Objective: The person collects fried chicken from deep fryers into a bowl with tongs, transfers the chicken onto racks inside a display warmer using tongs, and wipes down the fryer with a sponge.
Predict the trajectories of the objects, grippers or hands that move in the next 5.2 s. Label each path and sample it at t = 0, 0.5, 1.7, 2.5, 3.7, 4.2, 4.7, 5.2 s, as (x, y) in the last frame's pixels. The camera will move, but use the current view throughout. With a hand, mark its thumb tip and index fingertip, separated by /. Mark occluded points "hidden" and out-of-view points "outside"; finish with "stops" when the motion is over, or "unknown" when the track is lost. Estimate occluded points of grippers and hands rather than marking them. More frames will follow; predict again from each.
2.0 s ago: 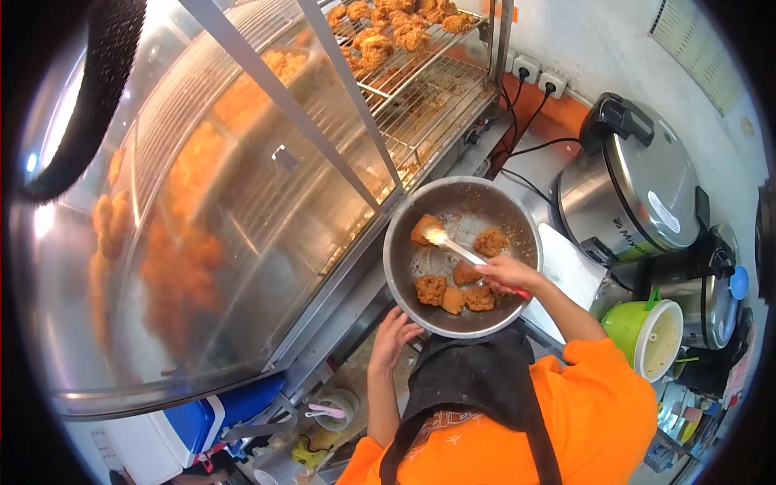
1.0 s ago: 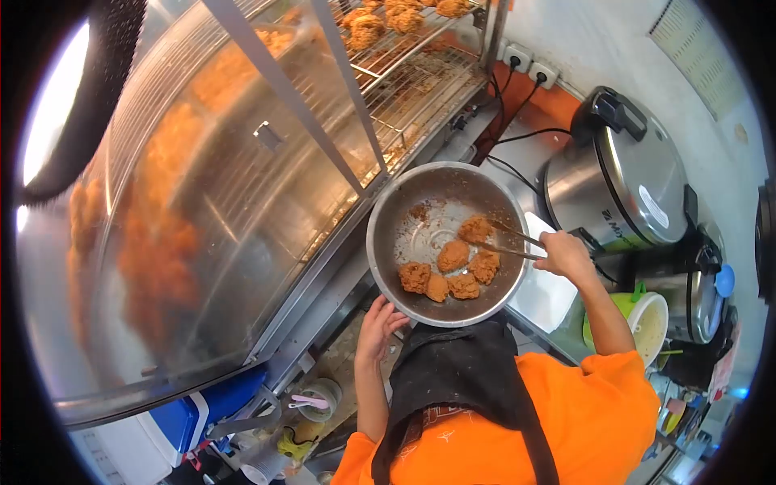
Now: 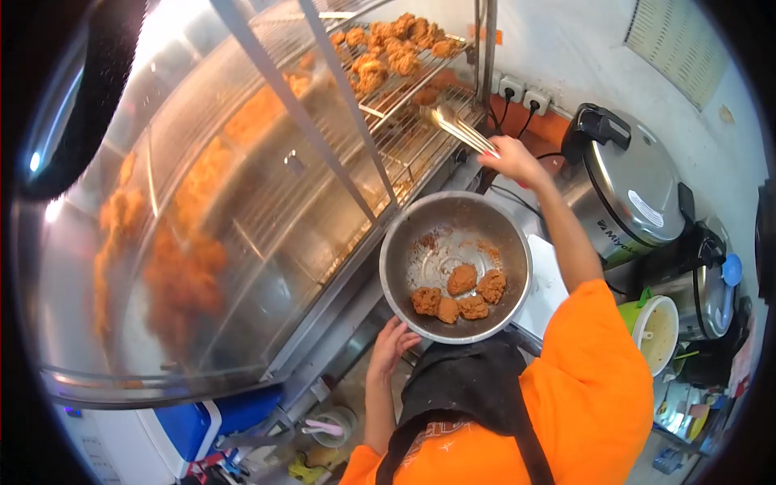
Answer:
red-handled metal tongs: (467, 135) (484, 274) (468, 241) (491, 268) (470, 167) (466, 294) (458, 290) (468, 252)
fried chicken piece: (461, 279) (454, 273) (407, 117) stops
fried chicken piece: (426, 301) (425, 299) (424, 299) (425, 259) hidden hidden hidden hidden
fried chicken piece: (447, 310) (447, 309) (445, 309) (440, 309) (439, 307) (438, 300) (424, 305) (448, 235)
right hand: (480, 161)/(491, 156) (511, 286)/(516, 273) (502, 253)/(506, 244) (502, 274)/(515, 283) (496, 185)/(504, 182) (488, 307)/(495, 291) (479, 287)/(494, 290) (490, 257)/(501, 259)

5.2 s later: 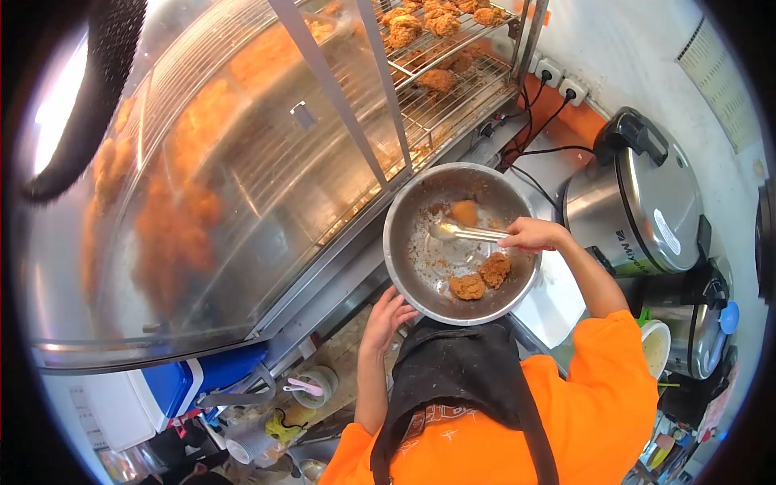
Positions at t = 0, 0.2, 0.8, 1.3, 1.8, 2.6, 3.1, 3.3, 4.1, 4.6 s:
red-handled metal tongs: (480, 234) (506, 231) (492, 228) (522, 128) (533, 125) (516, 207) (487, 58) (496, 59) (511, 263) (525, 266)
fried chicken piece: (463, 212) (483, 218) (460, 206) (493, 85) hidden hidden hidden hidden hidden hidden
fried chicken piece: (467, 286) (465, 285) (469, 285) (469, 286) (467, 285) (478, 180) hidden hidden hidden hidden
right hand: (503, 244)/(513, 248) (525, 246)/(545, 244) (509, 246)/(520, 237) (533, 157)/(547, 160) (552, 148)/(563, 140) (527, 227)/(526, 237) (479, 43)/(484, 55) (489, 53)/(501, 68) (542, 274)/(542, 269) (553, 272)/(553, 272)

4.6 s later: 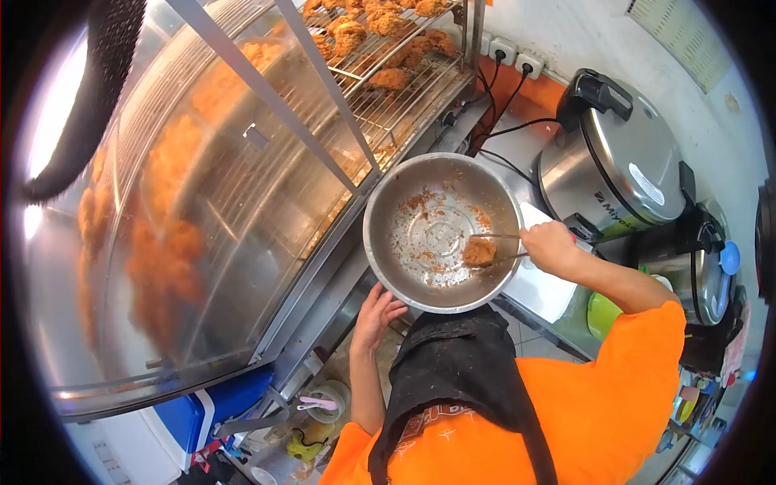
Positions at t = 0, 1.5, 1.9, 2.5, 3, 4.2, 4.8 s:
large steel bowl: (443, 233) (442, 231) (430, 269) (363, 350) (347, 367) (344, 395) (385, 436)
red-handled metal tongs: (506, 245) (463, 90) (379, 196) (417, 149) (279, 247) (314, 283) (325, 236)
sliding glass door: (261, 167) (261, 167) (224, 169) (233, 157) (323, 51) stops
left hand: (387, 294)/(389, 280) (396, 280)/(397, 277) (396, 326)/(399, 320) (365, 411)/(367, 404) (360, 421)/(362, 415) (379, 442)/(377, 435) (435, 444)/(432, 439)
right hand: (535, 246)/(536, 245) (486, 122)/(488, 120) (418, 244)/(405, 209) (427, 192)/(424, 156) (341, 302)/(310, 264) (331, 297)/(343, 302) (327, 242)/(339, 244)

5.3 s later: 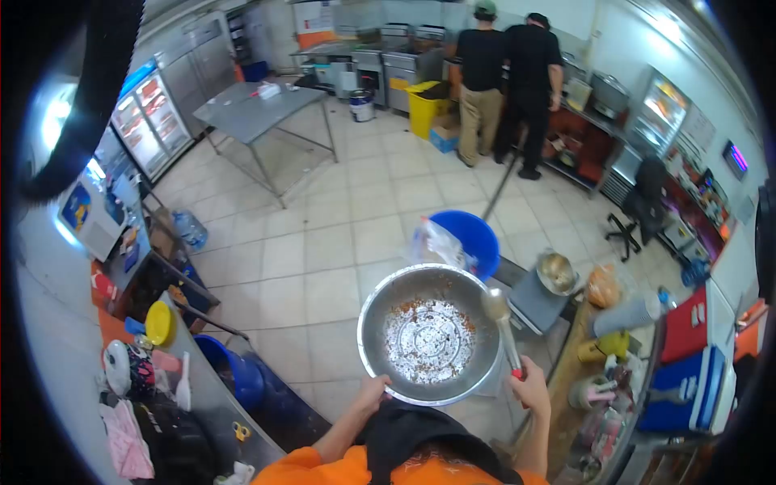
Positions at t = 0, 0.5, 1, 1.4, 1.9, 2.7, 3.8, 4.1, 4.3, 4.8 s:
large steel bowl: (430, 335) (375, 218) (326, 126) (320, 92) (350, 62) (389, 35) (402, 23) stops
red-handled metal tongs: (508, 337) (385, 216) (319, 130) (304, 111) (332, 71) (376, 36) (394, 27) (400, 28) stops
batch of fried chicken: hidden hidden hidden hidden (427, 31) (427, 31) (436, 31) (439, 33) (428, 44) (410, 51)
left hand: (390, 380)/(390, 377) (343, 260)/(344, 261) (304, 148)/(310, 153) (303, 113)/(308, 114) (329, 71)/(332, 73) (373, 36)/(375, 39) (391, 27)/(393, 29) stops
right hand: (513, 378)/(515, 363) (398, 242)/(405, 234) (317, 136)/(328, 135) (331, 82)/(333, 86) (374, 58)/(376, 61) (405, 13)/(401, 18) (410, 15)/(411, 16) (411, 24)/(413, 24) (413, 28)/(414, 27) (411, 22)/(412, 21)

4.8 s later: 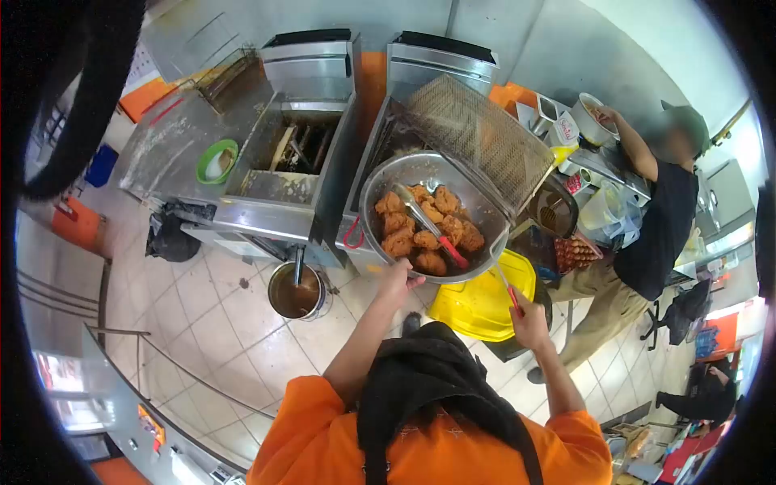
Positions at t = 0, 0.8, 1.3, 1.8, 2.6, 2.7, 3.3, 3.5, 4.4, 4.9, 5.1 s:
large steel bowl: (434, 217) (415, 234) (417, 264) (431, 312) (414, 327) (424, 334) (562, 448) (572, 452) (684, 410) (700, 382) (704, 378)
red-handled metal tongs: (432, 228) (414, 240) (412, 264) (428, 308) (415, 324) (413, 348) outside (573, 473) (696, 428) (719, 393) (725, 380)
wire fry basket with red handle: (481, 145) (457, 90) (436, 107) (436, 107) hidden hidden hidden hidden hidden hidden hidden
batch of fried chicken: (424, 227) (418, 259) (420, 293) (425, 317) (428, 337) (436, 351) (525, 424) (533, 429) (647, 399) (665, 372) (670, 369)
fried chicken piece: hidden hidden hidden hidden hidden hidden (570, 464) (581, 468) (691, 409) (705, 378) (710, 374)
fried chicken piece: hidden hidden hidden hidden hidden hidden (582, 444) (593, 447) (692, 399) (705, 372) (709, 367)
left hand: (409, 262)/(408, 264) (369, 275)/(366, 273) (349, 283)/(350, 283) (371, 298)/(371, 298) (383, 294)/(387, 296) (395, 301)/(398, 304) (545, 414)/(547, 413) (555, 426)/(557, 424) (675, 413)/(674, 412) (691, 390)/(691, 389) (696, 386)/(696, 385)
right hand: (515, 309)/(513, 287) (462, 138)/(455, 129) (456, 254)/(459, 261) (396, 340)/(403, 347) (394, 336)/(400, 342) (394, 357)/(398, 366) outside outside (690, 443)/(690, 443) (714, 404)/(712, 406) (720, 391)/(719, 394)

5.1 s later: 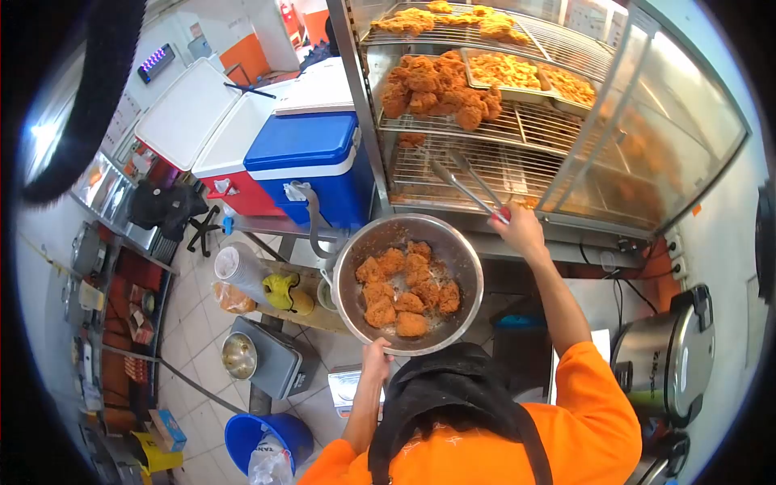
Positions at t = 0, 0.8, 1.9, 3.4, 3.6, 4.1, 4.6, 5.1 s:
large steel bowl: (407, 284) (432, 277) stops
red-handled metal tongs: (473, 190) (467, 157) (473, 260) (480, 226) (474, 178) (460, 245) (474, 229) (487, 206)
batch of fried chicken: (405, 289) (425, 282) (419, 288) stops
fried chicken piece: (418, 251) (427, 242) (420, 251) (427, 206) (431, 158) stops
fried chicken piece: (392, 261) (408, 253) (402, 260) (406, 255) (406, 256) (406, 256) (421, 201) (448, 159)
left hand: (388, 341)/(387, 341) (426, 331)/(429, 331) (419, 334)/(420, 331) stops
right hand: (492, 223)/(505, 216) (468, 164)/(478, 154) (497, 265)/(502, 261) (496, 238)/(497, 246) (477, 180)/(480, 192) (483, 248)/(493, 256) (492, 237)/(494, 248) (500, 218)/(506, 228)

